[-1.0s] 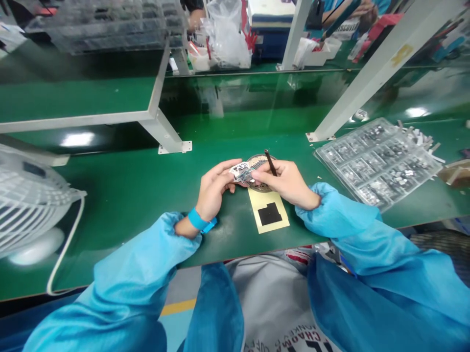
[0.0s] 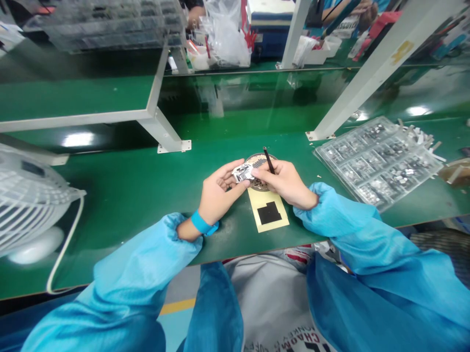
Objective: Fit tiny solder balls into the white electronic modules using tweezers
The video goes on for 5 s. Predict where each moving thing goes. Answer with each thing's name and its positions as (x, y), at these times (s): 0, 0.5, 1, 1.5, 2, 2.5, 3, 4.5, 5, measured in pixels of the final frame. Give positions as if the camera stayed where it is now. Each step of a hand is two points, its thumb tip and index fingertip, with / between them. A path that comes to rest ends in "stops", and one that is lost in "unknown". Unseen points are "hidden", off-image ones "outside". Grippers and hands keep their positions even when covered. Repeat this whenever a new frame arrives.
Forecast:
white electronic module: (244, 173) (244, 174) (246, 175) (250, 176) (251, 180) (249, 175) (247, 178) (184, 109) (184, 109)
black tweezers: (269, 163) (269, 164) (265, 167) (265, 167) (257, 169) (265, 167) (272, 168) (276, 150) (273, 152)
left hand: (251, 184)/(244, 162) (250, 184)/(245, 162) (253, 185)/(249, 166) (254, 185)/(255, 171) (253, 185)/(252, 176) (250, 181)/(250, 170) (248, 182)/(250, 173) (218, 155)/(215, 143) (217, 155)/(215, 143)
right hand: (250, 174)/(257, 177) (249, 174)/(256, 178) (249, 182)/(254, 169) (243, 182)/(253, 178) (241, 181)/(258, 180) (249, 178)/(250, 167) (257, 174)/(257, 171) (269, 152)/(271, 153) (267, 156)/(269, 156)

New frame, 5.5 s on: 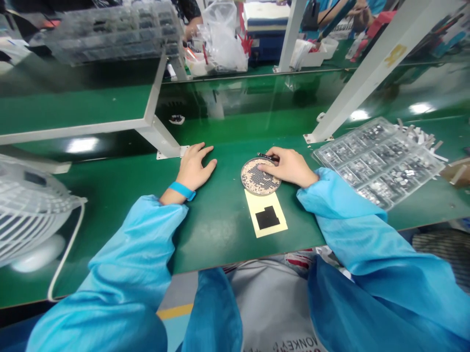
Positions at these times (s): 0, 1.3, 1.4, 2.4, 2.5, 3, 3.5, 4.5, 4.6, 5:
right hand: (260, 167)/(266, 159) (262, 162)/(263, 164) stops

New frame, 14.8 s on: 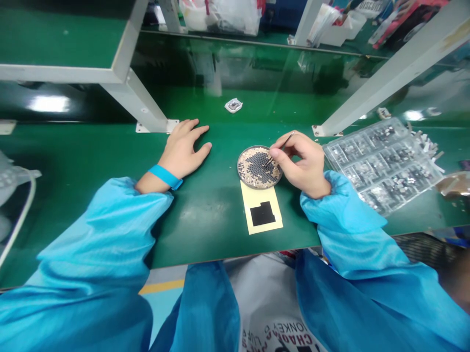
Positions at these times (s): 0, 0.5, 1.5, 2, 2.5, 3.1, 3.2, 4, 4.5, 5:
right hand: (270, 152)/(276, 155) (270, 153)/(277, 156) (270, 155)/(280, 157) (270, 156)/(281, 156) (268, 157)/(279, 157) (264, 160)/(268, 157) (266, 158)/(270, 156) (261, 161)/(265, 160) (266, 158)/(269, 156) (267, 156)/(269, 153)

